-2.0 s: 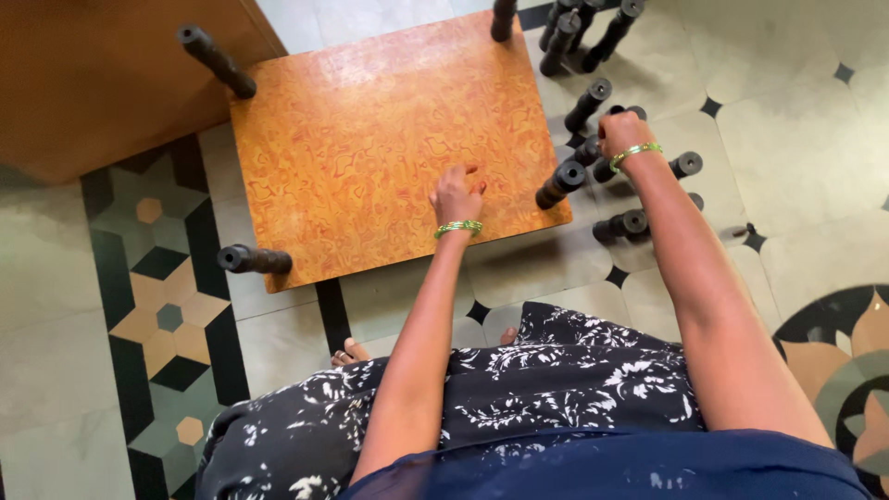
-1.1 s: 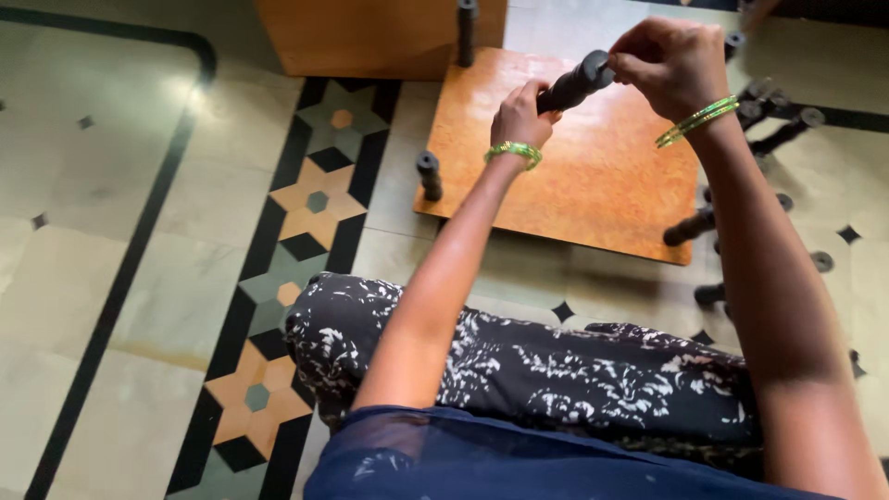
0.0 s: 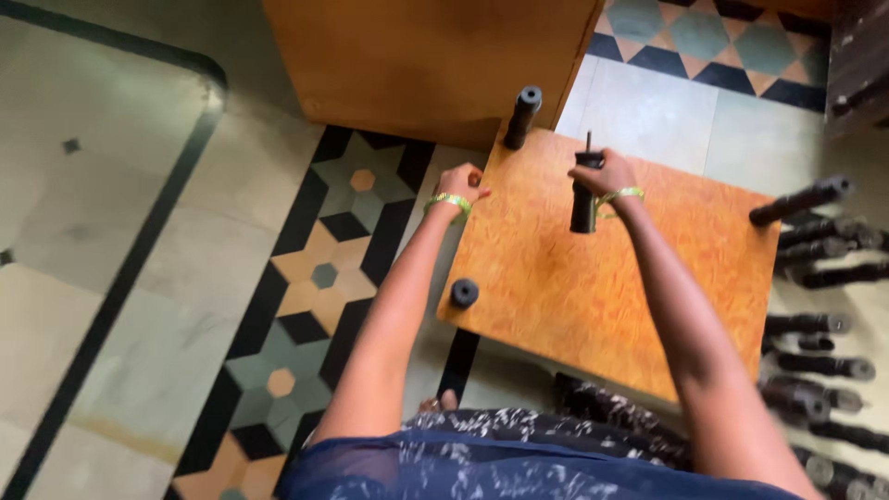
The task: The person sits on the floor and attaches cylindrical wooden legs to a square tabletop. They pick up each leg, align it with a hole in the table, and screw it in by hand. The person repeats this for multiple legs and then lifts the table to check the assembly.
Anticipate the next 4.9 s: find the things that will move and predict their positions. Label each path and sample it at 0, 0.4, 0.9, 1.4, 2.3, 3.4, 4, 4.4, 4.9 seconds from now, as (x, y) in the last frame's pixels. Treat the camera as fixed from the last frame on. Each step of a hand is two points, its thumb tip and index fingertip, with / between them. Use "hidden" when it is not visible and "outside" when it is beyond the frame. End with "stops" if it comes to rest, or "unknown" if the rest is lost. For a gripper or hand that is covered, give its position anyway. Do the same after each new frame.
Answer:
orange wooden tabletop with short posts: (611, 264) (600, 263) (605, 277) (594, 288) (597, 281) stops
black cylindrical leg with screw: (585, 192) (587, 189) (586, 194) (580, 212) (522, 106) (515, 116) stops
left hand: (490, 192)/(477, 175) (494, 210)/(480, 167) (490, 222)/(472, 177) (485, 229)/(468, 206) (511, 153)/(502, 133) stops
right hand: (570, 171)/(589, 163) (567, 177)/(585, 161) (562, 182)/(582, 171) (558, 201)/(575, 190) (518, 99)/(533, 64) (510, 114)/(512, 64) (513, 117)/(507, 77) (514, 117)/(526, 74) (514, 118)/(531, 76)

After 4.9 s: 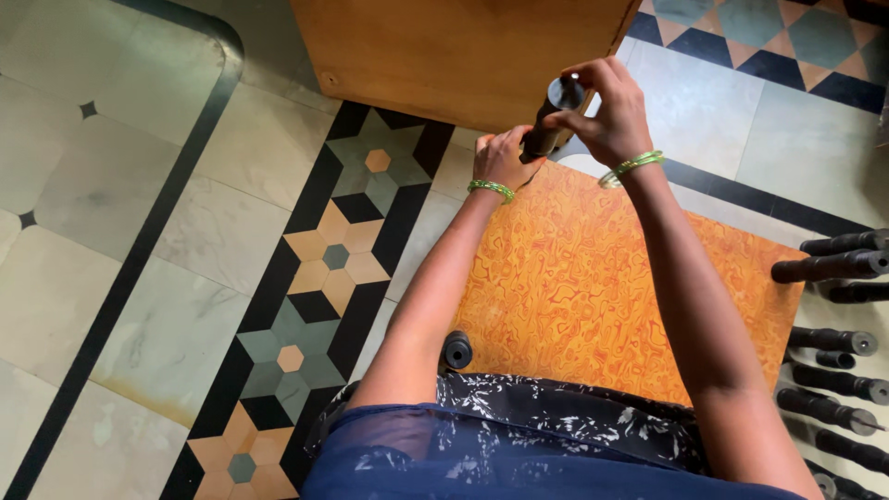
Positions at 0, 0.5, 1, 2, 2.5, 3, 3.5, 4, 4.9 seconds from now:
left hand: (544, 158)/(531, 131) (544, 161)/(530, 130) (546, 160)/(532, 132) (570, 121)/(553, 75) (561, 134)/(543, 90) (548, 154)/(537, 120) (549, 155)/(536, 127) (551, 155)/(536, 129) (558, 154)/(520, 111)
right hand: (551, 121)/(575, 74) (551, 112)/(562, 72) (553, 119)/(561, 74) (557, 148)/(554, 118) (568, 121)/(573, 66) (557, 113)/(563, 72) (557, 110)/(569, 69) (559, 116)/(570, 69) (609, 105)/(649, 66)

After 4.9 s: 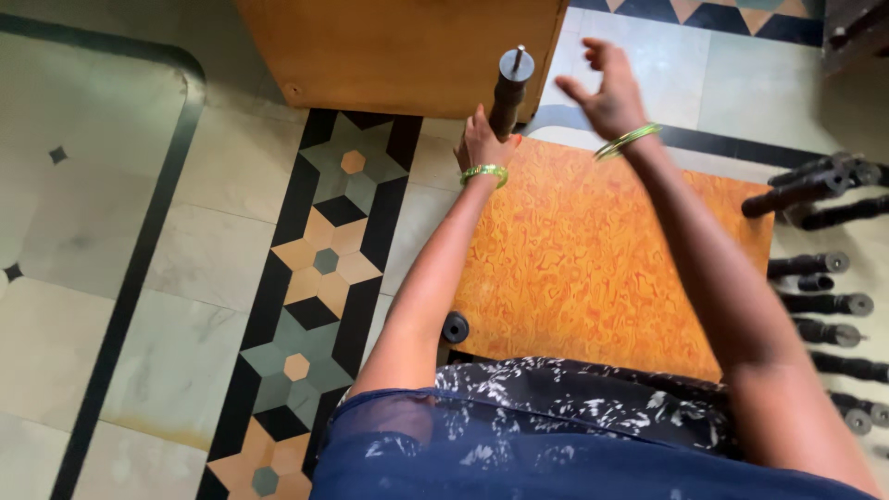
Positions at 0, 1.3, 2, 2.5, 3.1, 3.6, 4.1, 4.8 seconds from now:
black cylindrical leg with screw: hidden (796, 183) (796, 183) (809, 180) (855, 149) outside (887, 178) (869, 179)
left hand: (520, 138)/(478, 102) (726, 256)/(726, 215) (648, 247)/(648, 214) (647, 244)/(652, 216) (653, 249)/(659, 216) (771, 240)/(752, 191) (846, 208)/(840, 171) (829, 225)/(817, 177)
right hand: (556, 82)/(587, 41) outside (808, 214)/(844, 186) (829, 179)/(855, 169) outside outside outside outside

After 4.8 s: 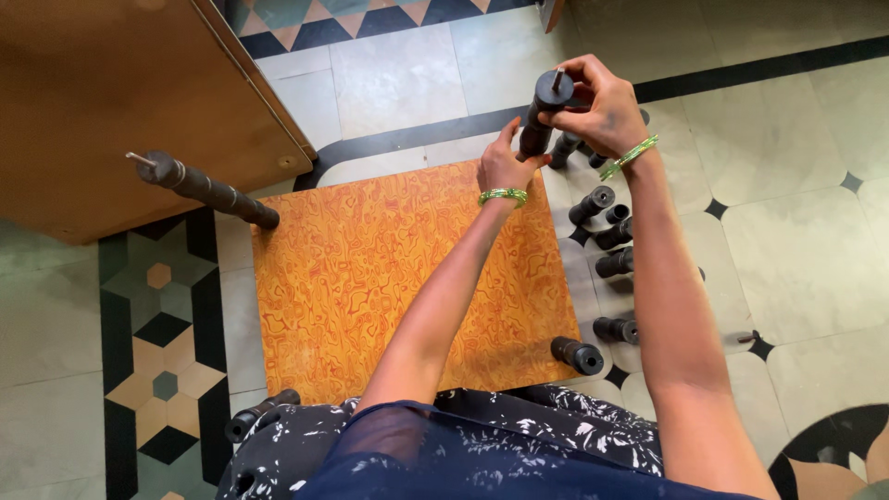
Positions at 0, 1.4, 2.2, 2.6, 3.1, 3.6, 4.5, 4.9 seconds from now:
left hand: (549, 159)/(520, 124) (547, 162)/(529, 138) stops
right hand: (542, 119)/(556, 73) (548, 118)/(550, 83) (553, 130)/(568, 63) (555, 118)/(557, 61) (554, 116)/(566, 62) (558, 122)/(566, 63) (561, 118)/(565, 67) (557, 117)/(567, 59)

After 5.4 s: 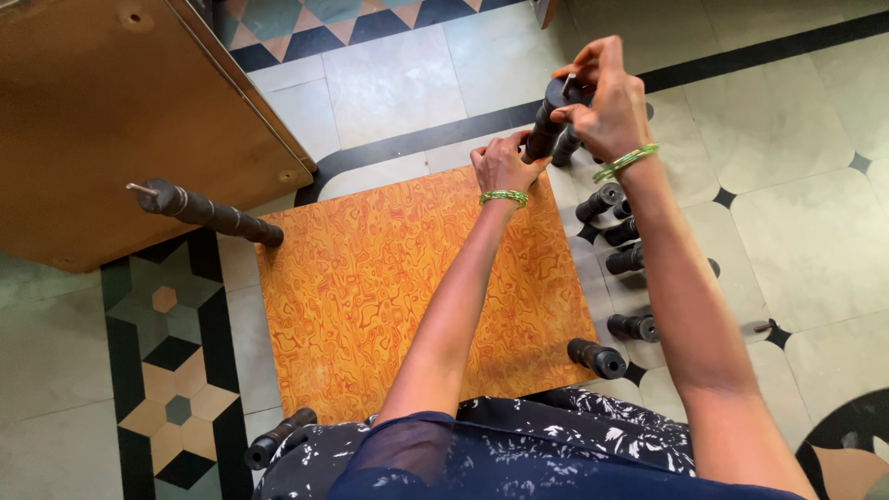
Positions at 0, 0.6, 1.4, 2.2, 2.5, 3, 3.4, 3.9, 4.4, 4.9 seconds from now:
black cylindrical leg with screw: (553, 118) (552, 118) (550, 122) (547, 121) (524, 117) stops
black cylindrical leg with screw: (565, 146) (565, 146) (565, 146) (565, 146) (565, 146) (558, 148) (582, 132) (543, 208) (515, 232) (436, 282)
left hand: (549, 160)/(531, 137) (549, 160)/(532, 137) (549, 162)/(530, 138) (540, 176)/(519, 148) (512, 244)/(479, 186) (511, 247)/(480, 185) (506, 253)/(490, 197) (481, 358)/(478, 279) (473, 387)/(494, 310) (467, 336)/(487, 285)
right hand: (558, 109)/(586, 60) (558, 113)/(565, 69) (551, 118)/(555, 79) (566, 108)/(582, 73) (580, 132)/(593, 116) (577, 149)/(572, 144) (633, 111)/(633, 107) (598, 134)/(597, 128) (554, 136)/(553, 128) (483, 183)/(482, 177)

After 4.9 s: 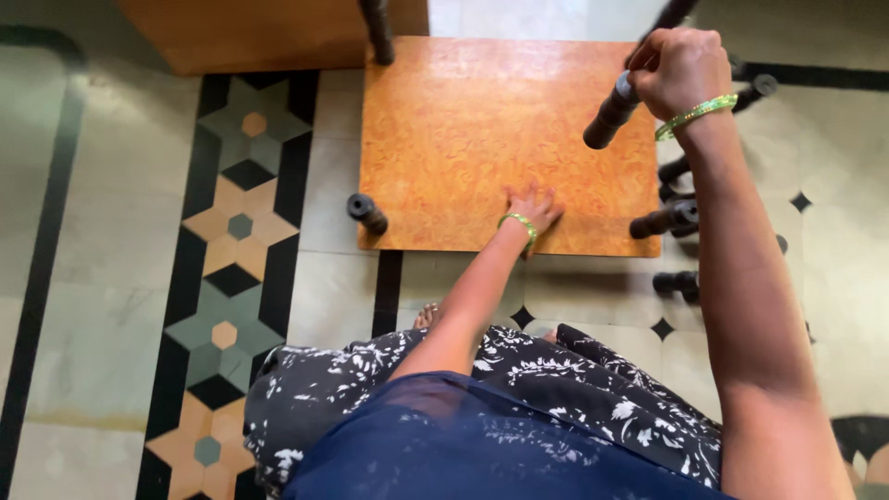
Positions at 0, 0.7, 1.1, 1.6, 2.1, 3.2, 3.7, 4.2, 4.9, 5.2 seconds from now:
black cylindrical leg with screw: (613, 112) (355, 156) (373, 163) (389, 159) (389, 153) stops
left hand: (526, 248)/(561, 208) (380, 191)/(367, 158) (399, 195)/(383, 165) (410, 199)/(397, 170) (423, 188)/(401, 166) (422, 186)/(402, 164) (421, 185)/(401, 163) stops
right hand: (639, 73)/(640, 67) (370, 107)/(369, 104) (366, 123)/(362, 120) (393, 136)/(388, 126) (394, 153)/(382, 124) (398, 157)/(406, 118) (399, 158)/(386, 127) (403, 155)/(381, 119) (397, 151)/(377, 125) (396, 154)/(374, 122)

